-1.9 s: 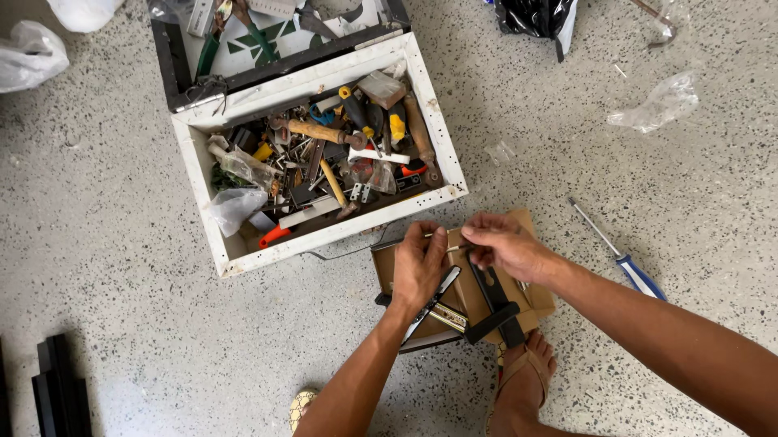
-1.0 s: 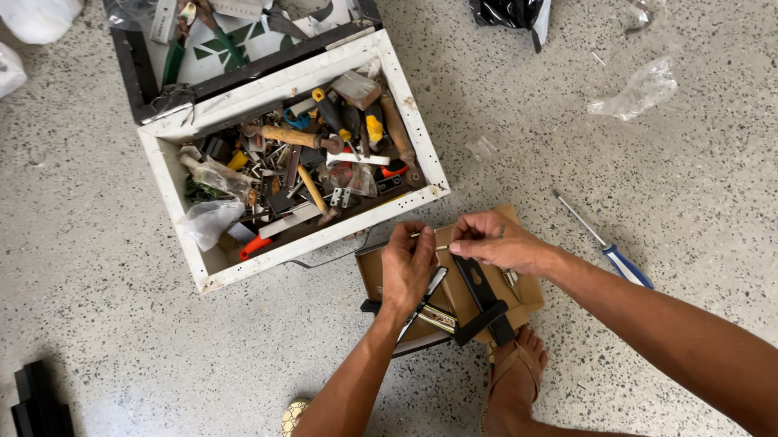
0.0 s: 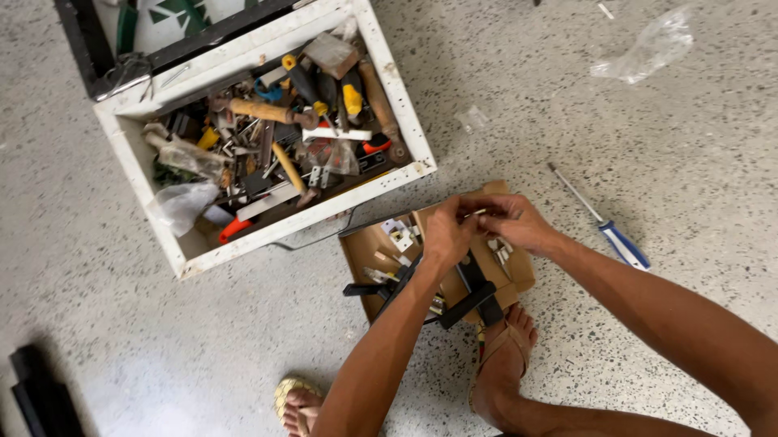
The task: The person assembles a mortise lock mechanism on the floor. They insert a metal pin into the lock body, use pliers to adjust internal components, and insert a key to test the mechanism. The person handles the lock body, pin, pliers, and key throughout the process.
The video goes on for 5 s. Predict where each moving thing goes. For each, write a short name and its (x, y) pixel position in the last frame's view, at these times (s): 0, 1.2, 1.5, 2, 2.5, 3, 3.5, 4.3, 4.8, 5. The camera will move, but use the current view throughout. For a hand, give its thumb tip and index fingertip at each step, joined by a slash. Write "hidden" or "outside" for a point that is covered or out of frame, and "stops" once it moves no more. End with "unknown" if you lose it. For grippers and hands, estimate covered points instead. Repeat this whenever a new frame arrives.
black door handle with backplate: (477, 288) (477, 284) (492, 286) (496, 282) (496, 282) (490, 300) (406, 282) (388, 295) stops
black door handle with silver-backed plate: (387, 289) (387, 289) (387, 289) (387, 289) (398, 306) (349, 300) stops
brass threaded pin: (477, 212) (495, 249) (499, 267) (501, 254) (488, 261) (471, 281) (437, 220) (402, 241) (392, 252) (387, 254)
left hand: (474, 214)/(472, 204) (476, 307)/(465, 291) (494, 319)/(478, 291) (360, 315)/(340, 300) (377, 304)/(371, 286) (376, 277)/(356, 251) (410, 293)/(417, 245) (390, 308)/(366, 226) (393, 300)/(366, 224) (394, 302)/(362, 225)
right hand: (480, 219)/(464, 205) (501, 243)/(494, 248) (506, 260)/(502, 267) (508, 252)/(506, 253) (495, 254)/(495, 262) (471, 275)/(484, 288) (453, 225)/(443, 219) (412, 247)/(396, 231) (413, 259)/(401, 241) (412, 261)/(398, 244)

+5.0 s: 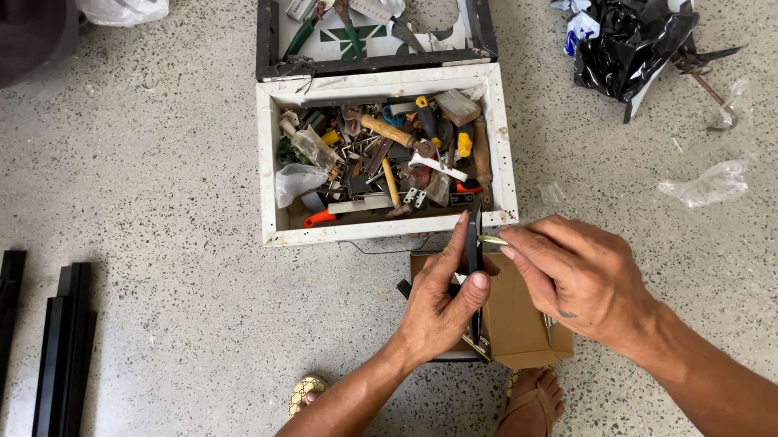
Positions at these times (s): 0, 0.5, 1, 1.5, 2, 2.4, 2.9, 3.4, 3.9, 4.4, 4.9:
black door handle with backplate: (473, 274) (465, 276) (469, 284) (473, 277) (475, 280) (479, 293) (479, 288) (480, 276) (485, 272) (480, 268) (467, 268)
brass threaded pin: (492, 240) (485, 248) (482, 253) (503, 252) (488, 250) (486, 244) (507, 243) (489, 243) (493, 241) (494, 244) (494, 274)
left hand: (488, 281)/(464, 217) (480, 287)/(453, 222) (482, 294)/(459, 230) (487, 287)/(462, 224) (490, 292)/(463, 227) (485, 285)/(476, 229) (491, 284)/(476, 225) (497, 290)/(467, 222) (506, 294)/(470, 217) (503, 300)/(465, 218) (489, 286)/(478, 230)
right hand: (512, 252)/(507, 233) (494, 260)/(500, 247) (494, 254)/(514, 266) (496, 262)/(499, 246) (506, 264)/(497, 254) (510, 255)/(497, 253) (505, 253)/(511, 236) (502, 241)/(525, 264) (499, 243)/(515, 252) (500, 250)/(531, 266) (491, 291)/(502, 270)

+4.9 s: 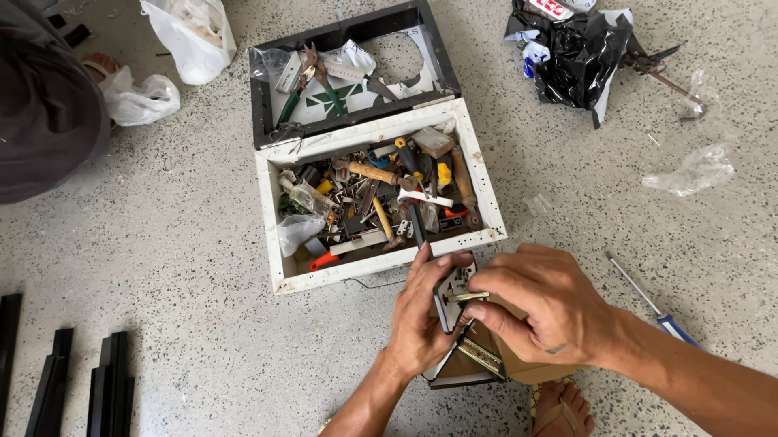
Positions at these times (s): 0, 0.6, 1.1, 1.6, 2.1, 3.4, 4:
black door handle with backplate: (452, 294) (456, 291) (456, 285) (465, 311) (484, 305) (435, 311) (346, 329)
brass threaded pin: (470, 296) (461, 289) (467, 282) (471, 275) (498, 260) (432, 267) (343, 280)
left hand: (479, 309)/(452, 257) (483, 322)/(459, 253) (484, 327)/(446, 243) (489, 335)/(454, 251) (495, 315)/(461, 249) (440, 299)/(419, 268) (344, 312)/(321, 296)
right hand: (470, 313)/(477, 291) (483, 299)/(474, 285) (480, 262)/(494, 293) (478, 278)/(502, 288) (493, 272)/(505, 254) (440, 266)/(452, 262) (397, 174)/(387, 167)

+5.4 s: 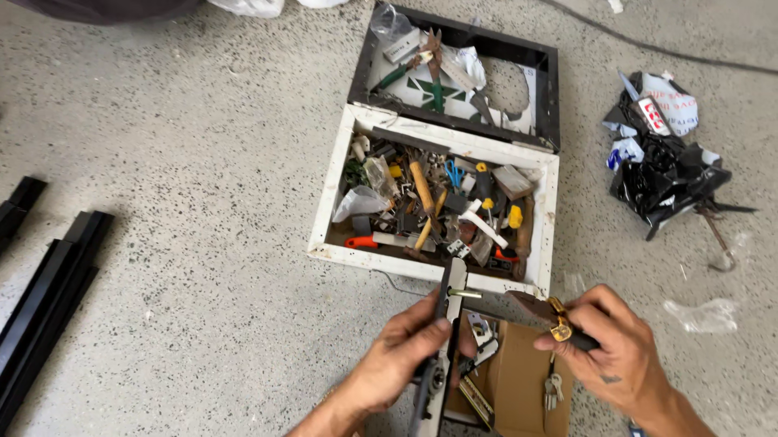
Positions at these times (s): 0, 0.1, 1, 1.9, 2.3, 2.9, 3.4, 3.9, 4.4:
black door handle with backplate: (440, 350) (435, 357) (438, 332) (444, 341) (446, 343) (444, 373) (408, 359) (423, 370) (423, 371)
brass threaded pin: (466, 294) (466, 300) (469, 320) (472, 333) (475, 340) (455, 323) (439, 310) (450, 319) (453, 322)
rusty pliers with black and yellow handles: (557, 320) (560, 331) (564, 341) (580, 334) (587, 333) (544, 401) (592, 321) (585, 301) (560, 315)
left hand: (449, 323)/(461, 288) (444, 328)/(462, 297) (453, 367)/(436, 287) (448, 375)/(444, 293) (446, 378)/(445, 296) (431, 419)/(463, 350) (433, 339)/(415, 292) (447, 349)/(421, 301) (451, 353)/(422, 302)
right hand: (543, 343)/(571, 328) (548, 349)/(575, 343) (535, 373)/(563, 378) (523, 381)/(556, 371) (511, 375)/(536, 352) outside (509, 366)/(513, 310) (528, 364)/(522, 295) (517, 373)/(516, 318)

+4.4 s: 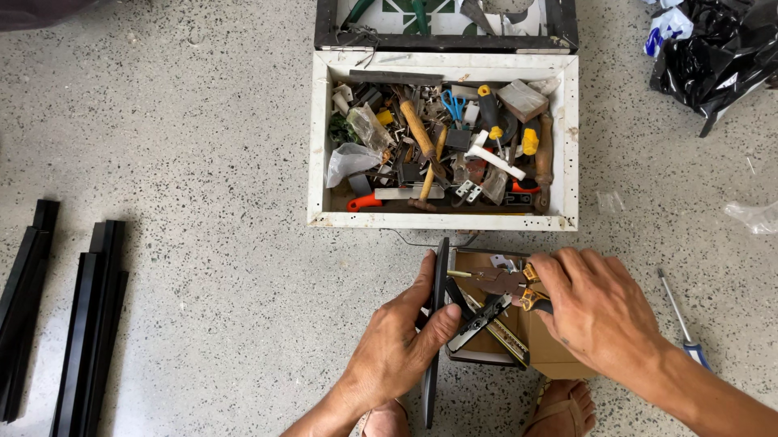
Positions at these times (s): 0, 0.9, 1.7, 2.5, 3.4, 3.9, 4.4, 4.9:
black door handle with backplate: (434, 330) (436, 328) (372, 308) (445, 316) (445, 295) (443, 289) (443, 262) (470, 222)
brass threaded pin: (459, 274) (463, 285) (387, 248) (452, 261) (442, 231) (440, 225) (434, 194) (463, 151)
brass threaded pin: (597, 282) (597, 282) (597, 282) (593, 282) (418, 357) (421, 358) (472, 319) (521, 287)
rusty pliers with black and yellow handles: (524, 285) (532, 303) (649, 296) (633, 346) stops
left hand: (458, 310)/(427, 257) (460, 328)/(430, 259) (364, 294)/(392, 273) (431, 285)/(457, 278) (433, 268)/(455, 266) (438, 264)/(455, 253) (435, 245)/(449, 221) (486, 254)/(467, 172)
right hand: (546, 312)/(538, 255) (530, 326)/(518, 294) (620, 303)/(635, 312) (585, 287)/(592, 284) (489, 353)/(480, 338) (482, 352)/(482, 332) (502, 324)/(509, 298) (523, 277)/(531, 270)

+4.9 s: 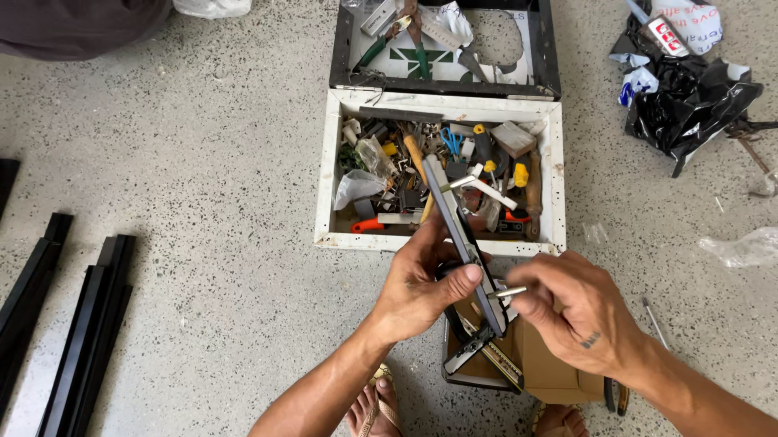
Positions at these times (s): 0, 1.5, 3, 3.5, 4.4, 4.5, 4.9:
black door handle with backplate: (466, 245) (598, 256) (526, 240) (500, 242) (494, 265) (493, 250) (502, 237)
brass threaded pin: (461, 182) (634, 218) (555, 180) (524, 194) (511, 204) (509, 205) (532, 188)
brass threaded pin: (511, 291) (690, 308) (577, 300) (551, 291) (526, 293) (519, 290) (513, 290)
rusty pliers with black and yellow handles: (616, 395) (616, 395) (660, 343) (624, 307) (597, 299) (587, 298) (563, 320)
left hand: (480, 273)/(463, 201) (603, 301)/(604, 228) (534, 248)/(519, 198) (510, 239)/(499, 209) (506, 244)/(494, 225) (505, 242)/(494, 228) (506, 269)/(497, 197)
right hand: (513, 298)/(521, 293) (599, 324)/(586, 323) (650, 373)/(685, 361) (631, 316)/(644, 313) (628, 315)/(621, 304) (601, 307)/(596, 298) (553, 330)/(558, 303)

